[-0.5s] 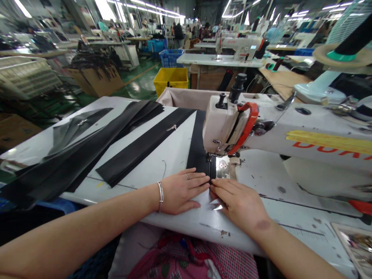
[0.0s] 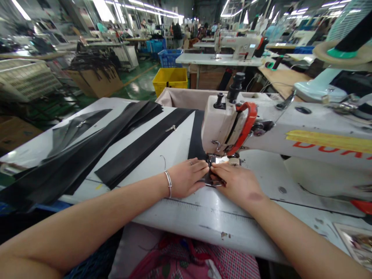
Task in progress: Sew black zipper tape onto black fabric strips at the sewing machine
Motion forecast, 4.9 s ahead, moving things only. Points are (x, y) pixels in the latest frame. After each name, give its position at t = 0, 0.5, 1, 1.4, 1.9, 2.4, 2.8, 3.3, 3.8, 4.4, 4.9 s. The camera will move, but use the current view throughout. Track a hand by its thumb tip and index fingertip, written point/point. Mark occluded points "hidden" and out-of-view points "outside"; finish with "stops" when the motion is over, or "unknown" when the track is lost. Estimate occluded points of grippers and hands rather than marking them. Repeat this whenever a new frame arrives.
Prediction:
black fabric strip with zipper: (146, 144) (146, 144) (146, 144) (161, 192) (204, 233) (229, 219) (223, 224) stops
plain black fabric strip: hidden hidden hidden hidden (104, 134) (112, 143) (147, 199) (156, 198) (191, 214) stops
small metal thread snips: (216, 181) (216, 172) (214, 170) (175, 242) (220, 208) (236, 263) (223, 211) (218, 199) (220, 198) (219, 195) (218, 193)
left hand: (206, 186)/(211, 171) (206, 179)/(211, 168) (202, 183)/(208, 166) (170, 176)/(171, 162) (115, 152)/(114, 145) (108, 173)/(105, 173) (125, 227)/(153, 220) (157, 154)/(168, 146) (193, 189)/(210, 180) (193, 188)/(210, 178) (194, 187)/(211, 176)
right hand: (217, 178)/(212, 171) (216, 171)/(213, 164) (218, 171)/(213, 160) (177, 227)/(167, 209) (217, 208)/(221, 185) (225, 250)/(217, 225) (218, 202)/(218, 183) (215, 192)/(211, 176) (217, 193)/(213, 176) (218, 191)/(214, 174) (218, 189)/(214, 173)

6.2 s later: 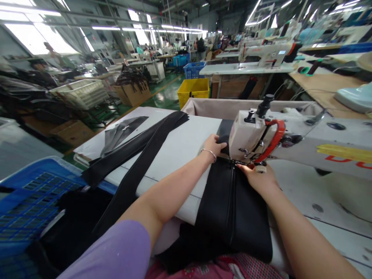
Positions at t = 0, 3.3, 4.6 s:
black fabric strip with zipper: (251, 213) (252, 222) (250, 194)
plain black fabric strip: (216, 203) (214, 223) (217, 201)

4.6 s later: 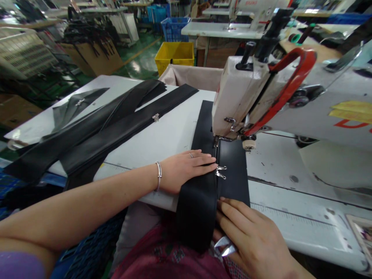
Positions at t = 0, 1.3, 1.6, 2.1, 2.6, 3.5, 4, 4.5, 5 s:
black fabric strip with zipper: (232, 174) (232, 196) (232, 174) (234, 172) (233, 166) (229, 149) (219, 144) (238, 138) (213, 135)
plain black fabric strip: (199, 182) (200, 188) (199, 177) (201, 166) (204, 149) (204, 127) (205, 118) (215, 126) (209, 124)
small metal thread snips: (224, 247) hidden (225, 230) (227, 250) (226, 236) (225, 179) (223, 160) (221, 159) (234, 165)
left hand: (195, 191)/(218, 168) (192, 187)/(219, 176) (194, 188)/(218, 170) (189, 186)/(217, 170) (185, 188)/(217, 171) (207, 178)/(215, 162) (211, 163)/(215, 151) (207, 163)/(216, 151) (181, 156)/(188, 139)
right hand: (223, 232)/(213, 215) (227, 139)/(231, 136) (224, 211)/(214, 198) (221, 237)/(213, 214) (222, 217)/(214, 205) (223, 175)/(219, 163) (223, 161)/(219, 148) (222, 160)/(219, 146) (233, 169)/(226, 156)

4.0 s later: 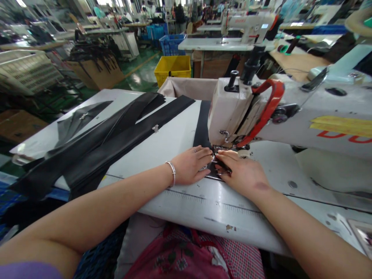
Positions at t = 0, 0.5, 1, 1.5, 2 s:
black fabric strip with zipper: (141, 133) (141, 133) (141, 133) (177, 148) (196, 158)
black fabric strip with zipper: (218, 153) (236, 146) (211, 144) stops
plain black fabric strip: (202, 130) (211, 137) (206, 135) stops
small metal thread snips: (223, 167) (221, 167) (233, 173) (227, 183) (219, 195)
left hand: (211, 172)/(215, 159) (207, 172)/(215, 159) (182, 165)/(188, 149) unknown
right hand: (222, 168)/(218, 156) (221, 167)/(217, 154) (233, 177)/(225, 164) (176, 222)/(170, 204) (220, 194)/(225, 178)

